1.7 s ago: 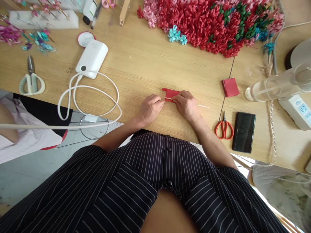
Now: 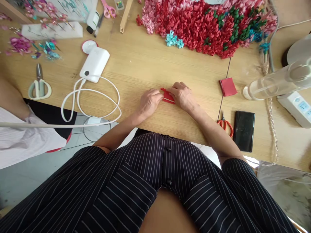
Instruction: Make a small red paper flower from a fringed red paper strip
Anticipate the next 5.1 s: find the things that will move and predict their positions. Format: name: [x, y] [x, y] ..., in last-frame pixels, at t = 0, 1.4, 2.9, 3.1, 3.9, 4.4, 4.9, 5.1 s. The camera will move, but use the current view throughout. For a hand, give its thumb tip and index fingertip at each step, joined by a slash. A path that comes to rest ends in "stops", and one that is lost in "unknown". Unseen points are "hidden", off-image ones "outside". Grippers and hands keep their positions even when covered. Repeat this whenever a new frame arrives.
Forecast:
left hand: [163, 95]/[162, 100] [163, 96]/[164, 97] [160, 96]/[161, 100] [160, 97]/[161, 100] [163, 96]/[164, 97] [162, 97]/[163, 98] [162, 95]/[165, 94] [161, 94]/[165, 93]
right hand: [171, 92]/[166, 92] [168, 97]/[168, 100] [169, 92]/[167, 95] [169, 92]/[167, 94] [169, 97]/[169, 100] [169, 98]/[169, 101] [173, 96]/[171, 100] [173, 95]/[171, 100]

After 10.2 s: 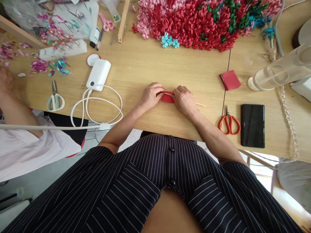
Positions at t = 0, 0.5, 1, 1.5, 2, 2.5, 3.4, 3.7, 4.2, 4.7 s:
left hand: [162, 93]/[165, 92] [161, 92]/[164, 92] [160, 92]/[161, 90] [155, 93]/[158, 89] [159, 94]/[161, 95] [157, 96]/[160, 92] [158, 92]/[159, 95] [154, 94]/[157, 92] [156, 102]/[159, 102] [156, 101]/[159, 101]
right hand: [173, 94]/[172, 95] [175, 94]/[174, 96] [175, 93]/[174, 96] [176, 93]/[173, 95] [174, 93]/[172, 95] [174, 92]/[170, 91] [174, 95]/[169, 95] [174, 94]/[169, 94] [166, 99]/[164, 101] [166, 99]/[165, 102]

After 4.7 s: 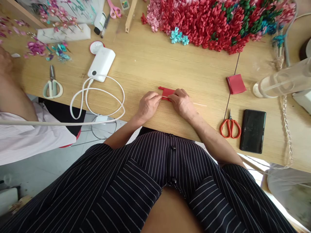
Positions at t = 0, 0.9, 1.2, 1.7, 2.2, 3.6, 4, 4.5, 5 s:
left hand: [159, 98]/[163, 98] [161, 95]/[162, 98] [160, 95]/[162, 99] [161, 97]/[163, 99] [161, 94]/[165, 93] [163, 92]/[165, 93] [163, 94]/[165, 92] stops
right hand: [170, 97]/[168, 100] [172, 92]/[167, 92] [169, 90]/[165, 90] [168, 91]/[165, 92] [168, 94]/[168, 97] [170, 91]/[169, 94] [171, 91]/[169, 94] [173, 89]/[171, 92] [173, 89]/[171, 92]

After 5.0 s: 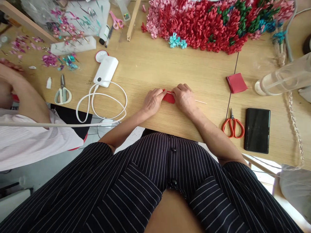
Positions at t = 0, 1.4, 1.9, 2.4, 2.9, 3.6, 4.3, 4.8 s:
thin wooden stick: [186, 98] [185, 97] [186, 98] [187, 98] [187, 98] [184, 101] [183, 105] [183, 106]
left hand: [164, 94]/[166, 93] [160, 91]/[164, 93] [162, 93]/[164, 93] [163, 92]/[166, 91] [162, 92]/[165, 93] [160, 105]/[163, 105] [161, 103]/[164, 102] [162, 99]/[163, 102]
right hand: [173, 92]/[172, 94] [174, 93]/[173, 95] [175, 93]/[173, 95] [177, 94]/[175, 95] [178, 94]/[175, 95] [172, 97]/[170, 99] [171, 100]/[170, 103] [171, 100]/[170, 103]

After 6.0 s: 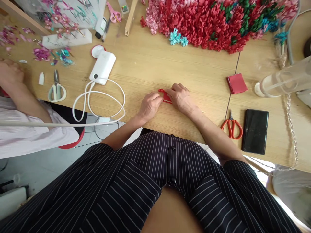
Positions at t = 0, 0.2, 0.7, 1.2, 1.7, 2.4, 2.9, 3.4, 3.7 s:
thin wooden stick: [183, 106] [183, 106] [183, 106] [184, 102] [184, 101] [184, 105] [186, 101] stops
left hand: [163, 98]/[163, 102] [163, 98]/[162, 102] [162, 99]/[163, 101] [163, 96]/[165, 95] [163, 96]/[164, 98] [164, 97]/[163, 102] [164, 95]/[166, 95] [163, 96]/[166, 97] [163, 94]/[167, 94]
right hand: [169, 93]/[166, 93] [169, 93]/[165, 92] [168, 93]/[165, 93] [171, 97]/[170, 100] [171, 96]/[170, 100] [168, 92]/[166, 94] [172, 96]/[170, 99] stops

